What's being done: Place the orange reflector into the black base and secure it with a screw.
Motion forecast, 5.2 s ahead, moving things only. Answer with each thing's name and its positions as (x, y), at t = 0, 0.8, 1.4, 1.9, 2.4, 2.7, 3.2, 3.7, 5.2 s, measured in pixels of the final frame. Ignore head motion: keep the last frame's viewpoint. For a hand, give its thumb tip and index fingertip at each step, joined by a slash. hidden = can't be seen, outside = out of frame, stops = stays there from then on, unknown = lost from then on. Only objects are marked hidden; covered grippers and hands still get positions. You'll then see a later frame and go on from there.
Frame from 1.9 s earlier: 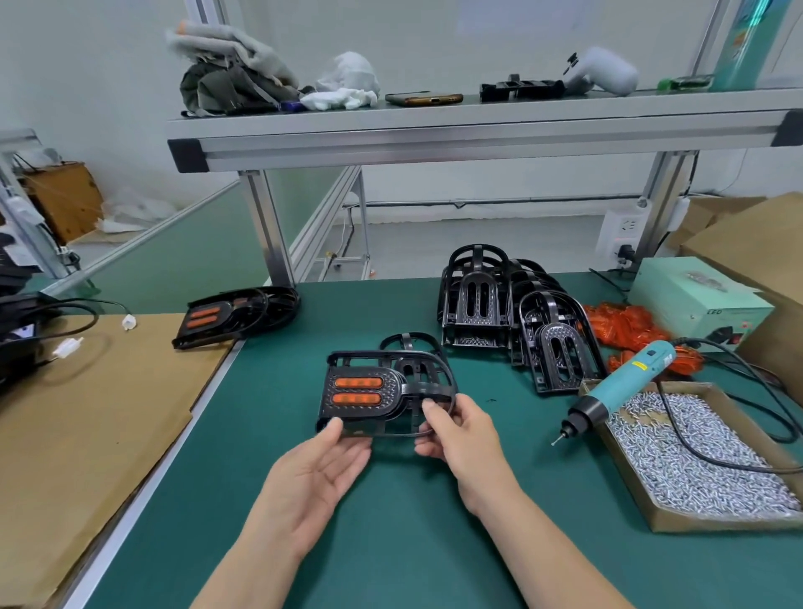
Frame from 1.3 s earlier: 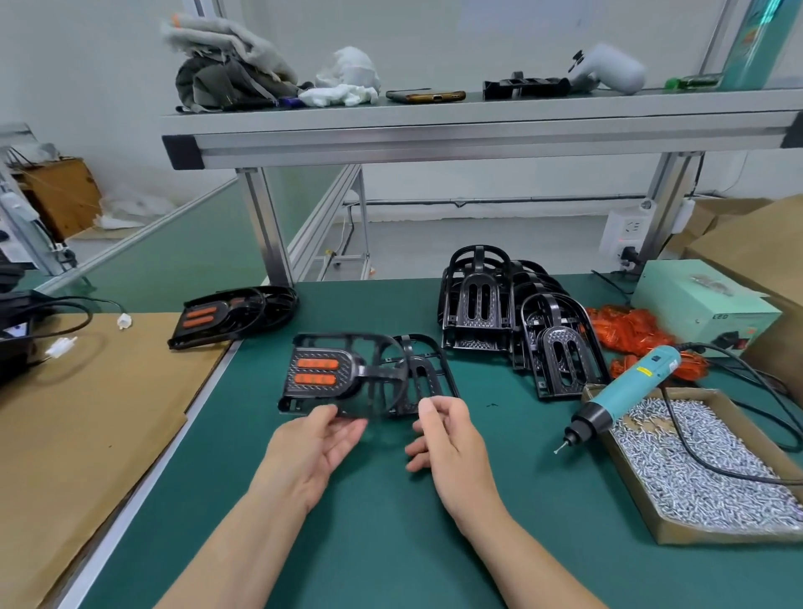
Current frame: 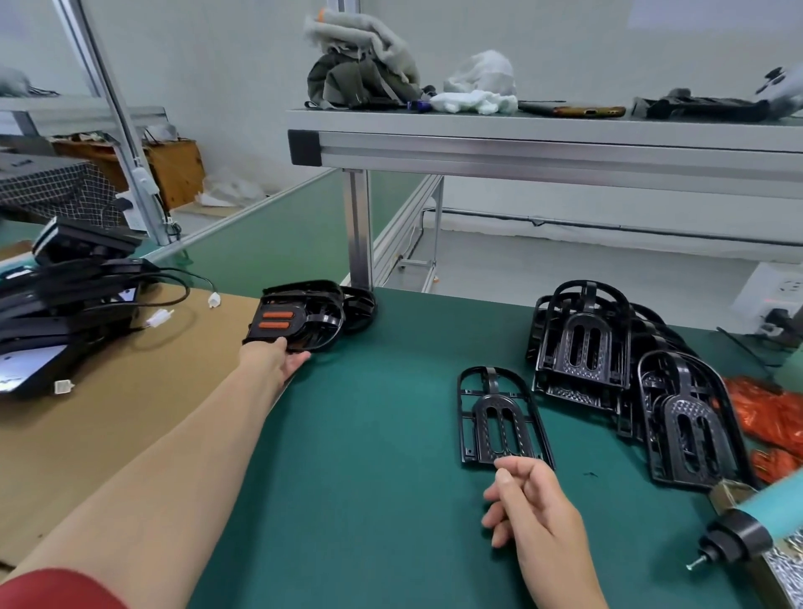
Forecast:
black base with orange reflector strips: (295, 321) (283, 338) stops
black plastic base: (501, 417) (501, 417) (513, 423) (504, 435) (516, 476) (509, 525) (511, 544) (537, 560) (537, 560)
left hand: (286, 340)/(287, 341) (279, 340)/(265, 364) (491, 470)/(482, 454) (451, 456)/(458, 463) (418, 465)/(422, 472) (426, 520)/(432, 501) (466, 506)/(454, 477) (497, 524)/(488, 466) (479, 513)/(491, 472)
right hand: (498, 478)/(491, 473) (498, 486)/(492, 473) (507, 491)/(500, 472) (535, 471)/(535, 466) (577, 477)/(584, 433) (567, 513)/(541, 462) (541, 537)/(535, 487) (663, 408)/(660, 379) (750, 423)/(733, 416)

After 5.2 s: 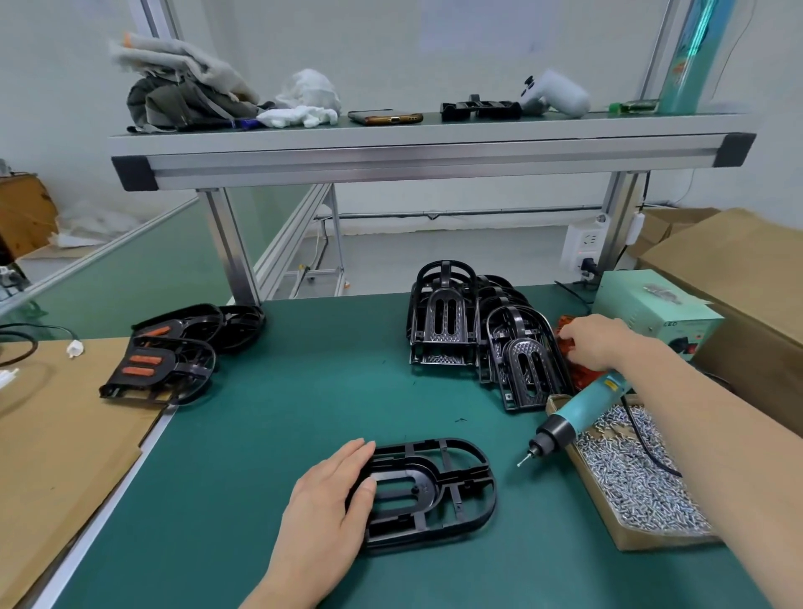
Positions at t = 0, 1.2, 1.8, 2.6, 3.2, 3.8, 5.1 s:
orange reflector: hidden (429, 414) (383, 482) (355, 493) (370, 497) (378, 509) (392, 529)
left hand: (368, 477)/(375, 440) (388, 494)/(369, 435) (386, 494)/(362, 440) (370, 493)/(361, 441) (374, 490)/(365, 453) (328, 486)/(354, 464) (363, 492)/(372, 497)
right hand: (572, 348)/(563, 346) (462, 383)/(454, 382) (421, 441)/(416, 443) (358, 468)/(377, 462) (413, 461)/(411, 457) (409, 464)/(409, 466) (475, 429)/(473, 437)

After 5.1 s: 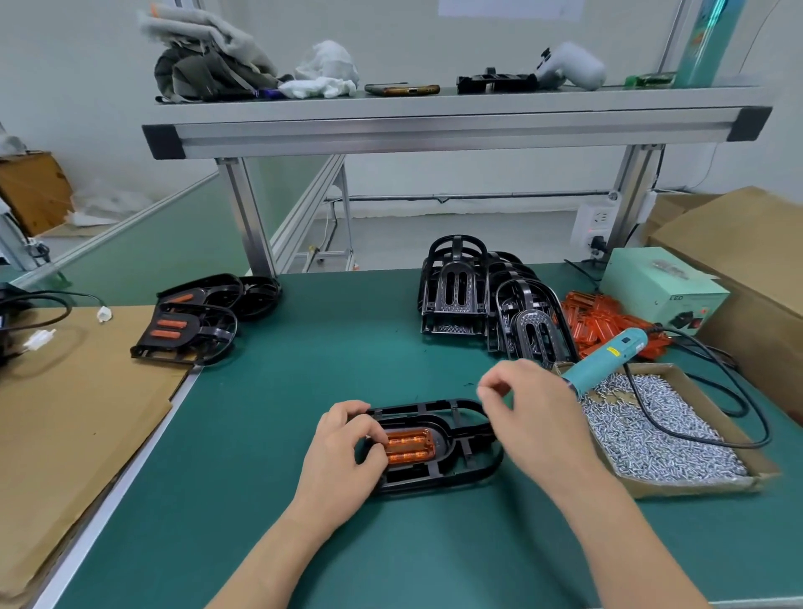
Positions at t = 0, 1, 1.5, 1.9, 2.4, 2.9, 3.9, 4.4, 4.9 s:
teal electric screwdriver: (598, 364) (598, 364) (598, 364) (598, 364) (598, 364) (592, 368) (603, 343) (549, 330) (549, 326)
small silver screw: hidden hidden hidden hidden (396, 438) hidden hidden hidden (423, 429)
left hand: (377, 444)/(386, 447) (373, 440)/(387, 442) (362, 431)/(374, 424) (366, 407)/(383, 409) (399, 431)/(424, 421) (395, 418)/(408, 415) (412, 427)/(419, 423) (409, 439)/(412, 430) (412, 438)/(414, 428)
right hand: (483, 386)/(482, 393) (602, 412)/(595, 416) (598, 401)/(592, 408) (530, 378)/(522, 376) (439, 395)/(425, 388) (579, 350)/(607, 367) (590, 299)/(574, 309) (507, 300)/(524, 310) (508, 290)/(524, 304)

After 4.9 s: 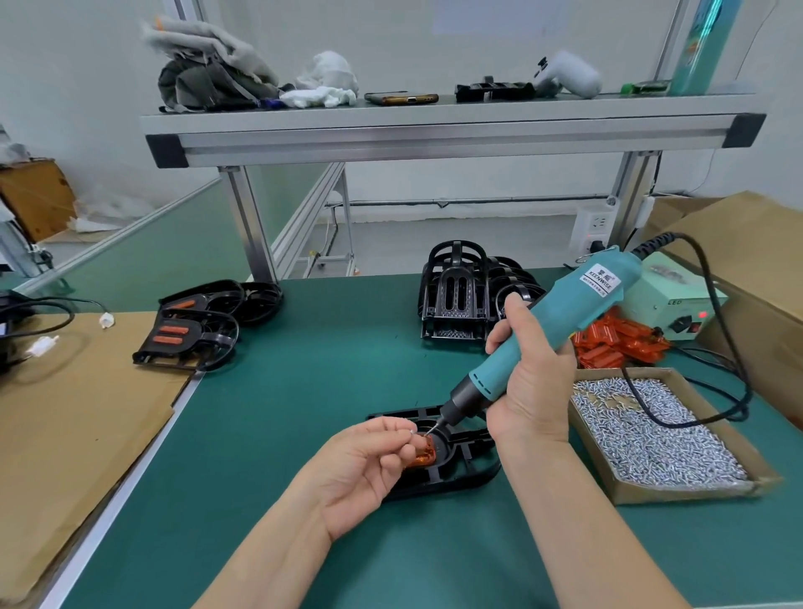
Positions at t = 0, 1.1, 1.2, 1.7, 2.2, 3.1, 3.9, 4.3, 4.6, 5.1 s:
teal electric screwdriver: (545, 333) (542, 327) (544, 328) (552, 341) (516, 329) (469, 326) (482, 340) (532, 324) (530, 339) (528, 343)
small silver screw: (423, 434) (427, 433) (429, 433) (425, 428) (442, 437) hidden hidden hidden hidden hidden
left hand: (412, 443)/(414, 433) (431, 443)/(438, 439) (429, 443)/(434, 435) (433, 441)/(422, 419) (404, 434)/(360, 418) (404, 434)/(358, 420) (406, 433)/(359, 420) (351, 416)/(345, 417) (357, 442)/(365, 416) (389, 432)/(384, 437)
right hand: (506, 296)/(522, 309) (495, 300)/(502, 318) (500, 299)/(509, 318) (522, 308)/(534, 322) (474, 310)/(485, 321) (430, 325)/(440, 335) (440, 331)/(446, 346) (491, 293)/(503, 309) (507, 304)/(512, 321) (505, 306)/(512, 321)

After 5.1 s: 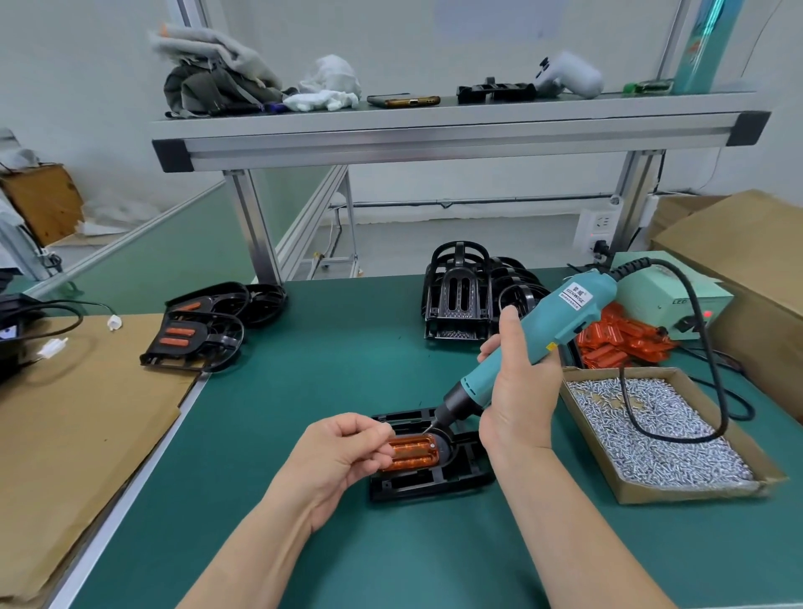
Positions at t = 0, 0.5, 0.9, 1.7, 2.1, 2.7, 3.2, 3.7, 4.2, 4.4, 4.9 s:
teal electric screwdriver: (529, 344) (529, 343) (530, 346) (533, 347) (526, 346) (406, 335) (366, 336) (361, 330) (366, 332) (376, 334) (392, 350)
left hand: (393, 432)/(388, 438) (407, 445)/(413, 439) (406, 446)/(411, 440) (408, 445)/(411, 441) (412, 452)/(393, 405) (414, 501)/(356, 378) stops
right hand: (507, 307)/(515, 321) (504, 301)/(511, 323) (505, 305)/(513, 327) (506, 309)/(514, 326) (501, 307)/(507, 323) (404, 312)/(414, 325) (381, 322)/(392, 337) (371, 326)/(383, 335) (365, 336)/(385, 353) (371, 334)/(388, 351) (376, 340)/(387, 353)

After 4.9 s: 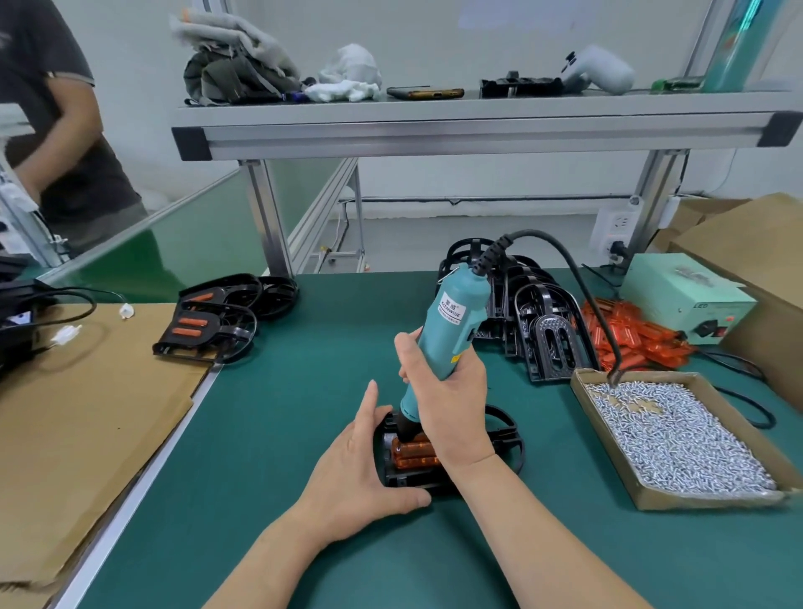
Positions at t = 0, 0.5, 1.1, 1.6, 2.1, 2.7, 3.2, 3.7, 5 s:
black plastic base: (439, 453) (439, 453) (445, 452) (444, 453) (438, 447) (432, 440) (396, 420) (391, 408) (350, 397)
orange reflector: (417, 452) (417, 452) (424, 451) (422, 450) (416, 444) (409, 435) (380, 417) (370, 401) (326, 382)
teal electric screwdriver: (443, 348) (460, 312) (607, 342) (611, 371) (609, 372) (612, 346) stops
left hand: (429, 500)/(372, 377) (429, 499)/(372, 374) (430, 498)/(369, 376) (431, 498)/(370, 375) (426, 492)/(363, 372) (419, 479)/(349, 368) (402, 464)/(328, 367) (379, 443)/(316, 369) (348, 416)/(343, 389)
right hand: (398, 336)/(407, 350) (407, 309)/(414, 325) (604, 306)/(596, 318) (596, 342)/(614, 357) (593, 345)/(640, 348) (553, 340)/(570, 322) (429, 390)/(442, 363) (440, 376)/(439, 373) (405, 390)/(409, 386)

